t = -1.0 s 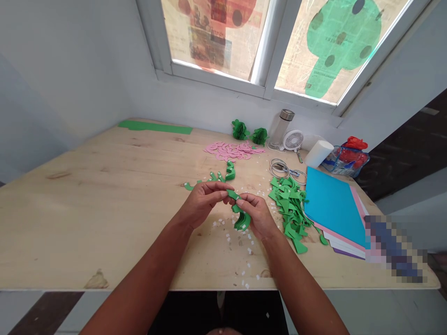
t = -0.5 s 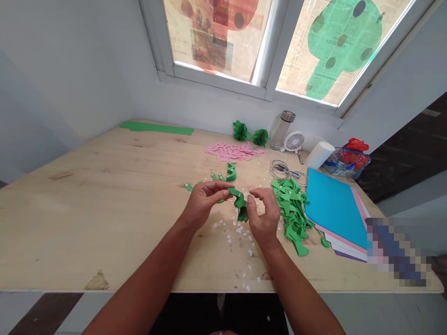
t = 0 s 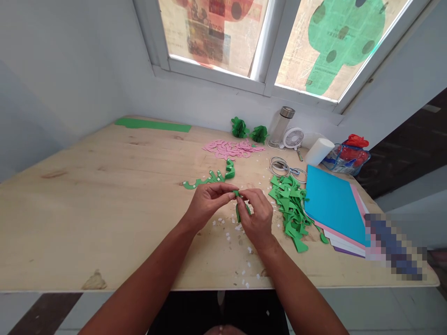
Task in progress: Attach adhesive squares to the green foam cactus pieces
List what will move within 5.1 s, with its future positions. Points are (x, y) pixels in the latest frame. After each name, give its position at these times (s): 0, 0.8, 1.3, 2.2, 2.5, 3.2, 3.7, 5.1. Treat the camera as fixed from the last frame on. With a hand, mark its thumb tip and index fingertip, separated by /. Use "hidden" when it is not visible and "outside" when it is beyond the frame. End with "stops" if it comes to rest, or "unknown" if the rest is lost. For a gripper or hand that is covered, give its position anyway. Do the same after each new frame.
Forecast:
right hand: (240, 198)/(236, 196) (242, 198)/(237, 196) (244, 197)/(238, 197) stops

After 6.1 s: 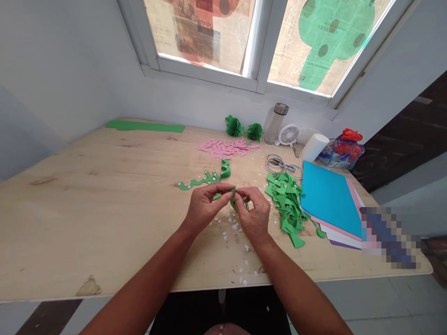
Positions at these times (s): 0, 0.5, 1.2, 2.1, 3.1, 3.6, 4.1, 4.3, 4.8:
stack of green foam cactus pieces: (234, 201) (234, 197) (236, 212) (237, 212) (238, 209) (235, 208) (234, 209) stops
right hand: (238, 195)/(234, 194) (237, 197)/(233, 194) (232, 196)/(227, 202) (231, 199)/(232, 201) (233, 196)/(234, 199) (233, 198)/(233, 200) (231, 197)/(231, 202) stops

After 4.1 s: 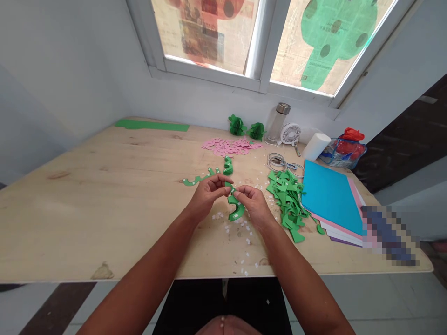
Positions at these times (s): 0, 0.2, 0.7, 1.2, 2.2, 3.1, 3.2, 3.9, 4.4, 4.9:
stack of green foam cactus pieces: (235, 203) (235, 203) (235, 205) (237, 201) (235, 187) stops

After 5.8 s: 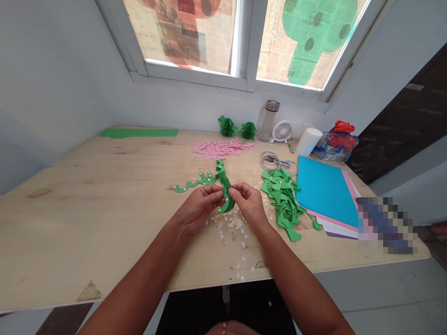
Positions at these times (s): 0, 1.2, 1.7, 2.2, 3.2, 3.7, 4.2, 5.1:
left hand: (225, 195)/(223, 193) (225, 190)/(227, 187) (229, 194)/(230, 187) (223, 191)/(227, 186) (225, 197)/(227, 188) (223, 194)/(224, 185) (226, 193)/(227, 188) (219, 188)/(223, 189)

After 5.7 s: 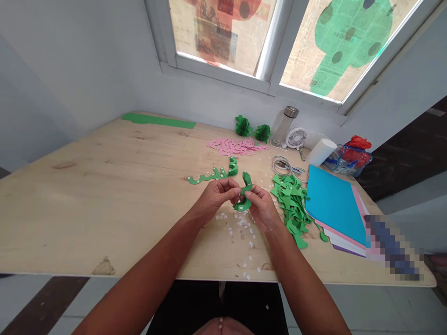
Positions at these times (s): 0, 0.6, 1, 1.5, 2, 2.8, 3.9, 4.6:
left hand: (244, 190)/(240, 196) (246, 197)/(247, 188) (246, 197)/(248, 190) (246, 196)/(247, 190) (246, 196)/(249, 191) (246, 191)/(242, 194) stops

